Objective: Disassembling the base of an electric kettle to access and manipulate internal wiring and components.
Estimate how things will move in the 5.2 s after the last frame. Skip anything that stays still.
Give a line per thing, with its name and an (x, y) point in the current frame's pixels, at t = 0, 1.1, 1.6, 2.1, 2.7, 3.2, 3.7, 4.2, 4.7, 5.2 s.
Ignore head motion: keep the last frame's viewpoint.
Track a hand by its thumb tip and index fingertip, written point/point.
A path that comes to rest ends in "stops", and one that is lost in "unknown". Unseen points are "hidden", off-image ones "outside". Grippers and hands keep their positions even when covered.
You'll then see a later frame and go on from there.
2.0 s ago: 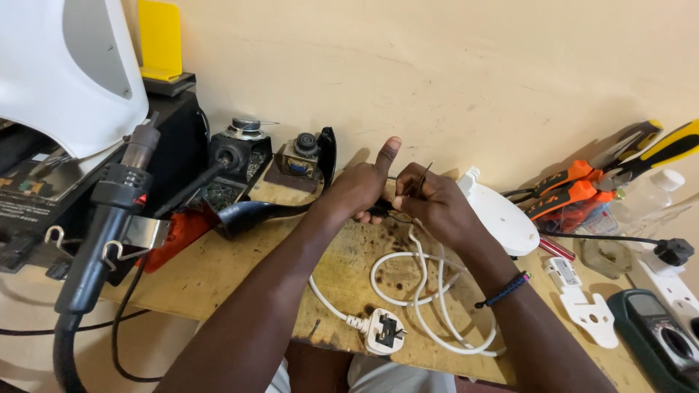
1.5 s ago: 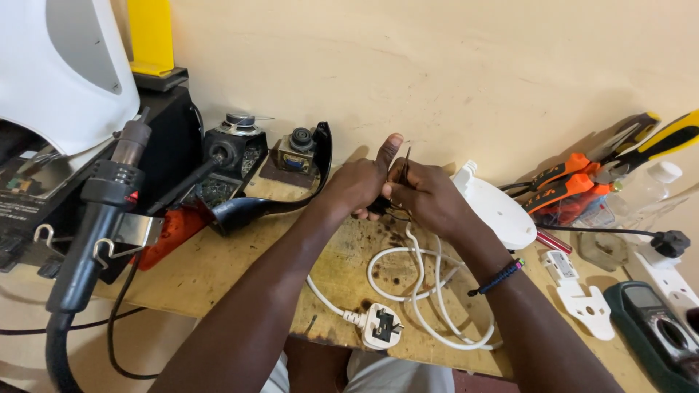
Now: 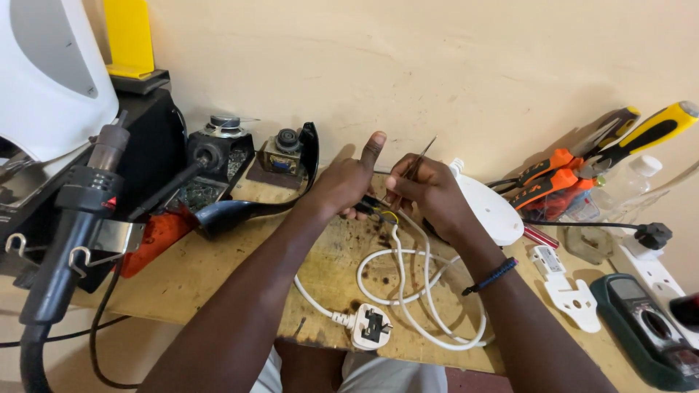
metal tweezers: (414, 167) (407, 176) (392, 169) (391, 169) (403, 170) (440, 149) (429, 154) (411, 168) (407, 171) (391, 180)
black kettle connector with white cord: (366, 204) (361, 202) (365, 205) (367, 205) (370, 206) (372, 166) (364, 176) (360, 178) (360, 179) (357, 186)
left hand: (385, 133)/(379, 202) (378, 135)/(370, 200) (384, 137)/(374, 202) (385, 140)/(379, 205) (390, 147)/(375, 185) (381, 138)/(390, 147) (373, 152)/(388, 147) (362, 140)/(377, 147) (370, 140)/(386, 144) (375, 149)/(383, 153)
right hand: (388, 183)/(386, 182) (377, 190)/(379, 189) (373, 188)/(372, 192) (373, 189)/(375, 194) (381, 192)/(381, 191) (411, 146)/(414, 151) (387, 154)/(394, 156) (371, 175)/(375, 176) (371, 166)/(365, 155) (364, 183)/(365, 186)

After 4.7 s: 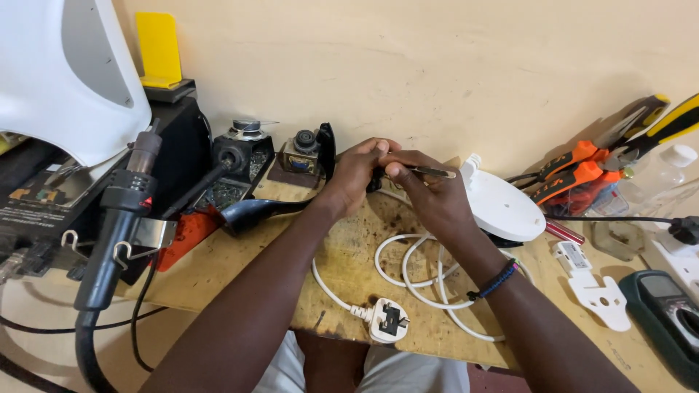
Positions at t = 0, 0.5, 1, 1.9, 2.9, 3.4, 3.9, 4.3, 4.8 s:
metal tweezers: (421, 169) (405, 179) (442, 156) (433, 145) (441, 152) (439, 160) (428, 169) (420, 179) (420, 160)
left hand: (385, 140)/(400, 143) (390, 148)/(398, 152) (392, 152)/(401, 156) (391, 151)/(402, 158) (394, 153)/(406, 159) stops
right hand: (385, 165)/(379, 154) (378, 181)/(380, 185) (407, 160)/(411, 151) (402, 170)/(407, 158) (407, 181)/(415, 161) (404, 176)/(413, 165) (395, 183)/(400, 172) (385, 187)/(390, 179) (388, 180)/(390, 171)

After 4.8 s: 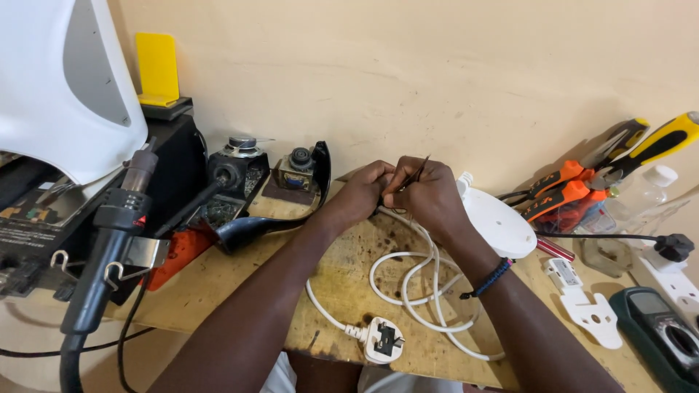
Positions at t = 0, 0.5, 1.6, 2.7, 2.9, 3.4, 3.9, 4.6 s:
metal tweezers: (415, 177) (428, 184) (420, 189) (425, 195) (422, 199) (427, 197) (422, 192) (437, 186)
right hand: (384, 197)/(386, 188) (390, 199)/(397, 191) (392, 203)/(390, 195) (389, 205)/(395, 193) (389, 205)/(393, 196) (388, 203)/(395, 194) (396, 204)/(393, 194) (398, 204)/(403, 191)

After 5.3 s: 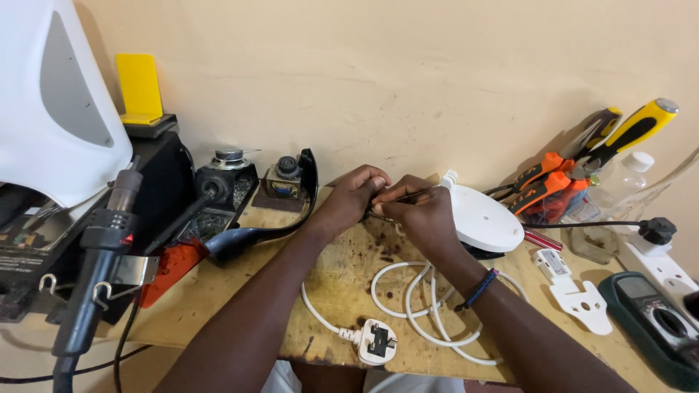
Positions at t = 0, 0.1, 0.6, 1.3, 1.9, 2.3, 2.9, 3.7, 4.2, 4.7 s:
metal tweezers: (404, 198) (404, 198) (406, 201) (410, 211) (410, 210) (411, 211) (407, 210) (401, 206) (398, 186) (408, 167)
left hand: (380, 176)/(391, 180) (378, 176)/(391, 178) (383, 181)/(394, 183) (379, 179)/(389, 181) (383, 181)/(391, 186) (386, 184)/(394, 185) (382, 179)/(389, 181) (380, 177)/(388, 179) (381, 179)/(393, 183) (387, 189)/(400, 189)
right hand: (371, 210)/(378, 197) (373, 208)/(378, 197) (372, 213)/(377, 202) (369, 214)/(378, 206) (373, 217)/(379, 211) (374, 217)/(380, 209) (369, 212)/(375, 203) (371, 211)/(371, 202) (379, 206)/(375, 202) (384, 207)/(383, 197)

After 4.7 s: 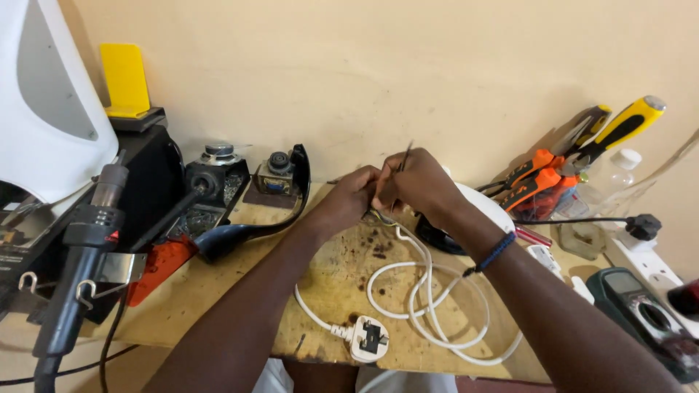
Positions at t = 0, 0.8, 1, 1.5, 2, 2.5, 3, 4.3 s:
metal tweezers: (403, 164) (394, 239) (416, 214) (439, 196) (441, 200) (444, 205) (408, 223) (403, 230)
black kettle connector with white cord: (370, 207) (365, 206) (361, 203) (359, 198) (361, 196) (355, 194) (348, 198) (348, 202)
left hand: (381, 186)/(395, 186) (381, 179)/(389, 182) (374, 176)/(384, 179) (381, 166)/(390, 165) (395, 181)/(401, 171) (352, 139)/(383, 165) (326, 135)/(371, 172) (308, 147)/(349, 172)
right hand: (378, 203)/(378, 193) (369, 211)/(372, 213) (380, 212)/(382, 211) (397, 189)/(398, 187) (395, 189)/(398, 185) (402, 186)/(388, 207) (363, 215)/(359, 215) (356, 219)/(358, 218)

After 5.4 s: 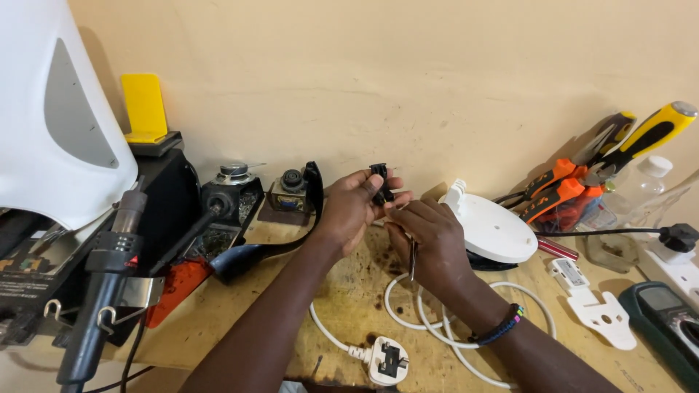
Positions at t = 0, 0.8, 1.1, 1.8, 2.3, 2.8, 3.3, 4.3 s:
metal tweezers: (413, 254) (461, 204) (447, 185) (459, 183) (434, 198) (431, 208) stops
black kettle connector with white cord: (380, 184) (379, 184) (379, 183) (386, 190) (385, 189) (386, 191) (389, 194) (387, 197)
left hand: (379, 176)/(394, 174) (375, 178)/(386, 174) (377, 180)/(386, 172) (384, 186)/(394, 180) (388, 185)/(396, 178) (387, 186)/(393, 182) (392, 190)/(400, 184) (389, 194)/(395, 179)
right hand: (384, 221)/(384, 218) (429, 182)/(443, 184) (425, 203)/(434, 189) (426, 187)/(441, 182) (404, 207)/(418, 203) (401, 214)/(413, 211) (400, 217)/(409, 214) (399, 215)/(405, 212)

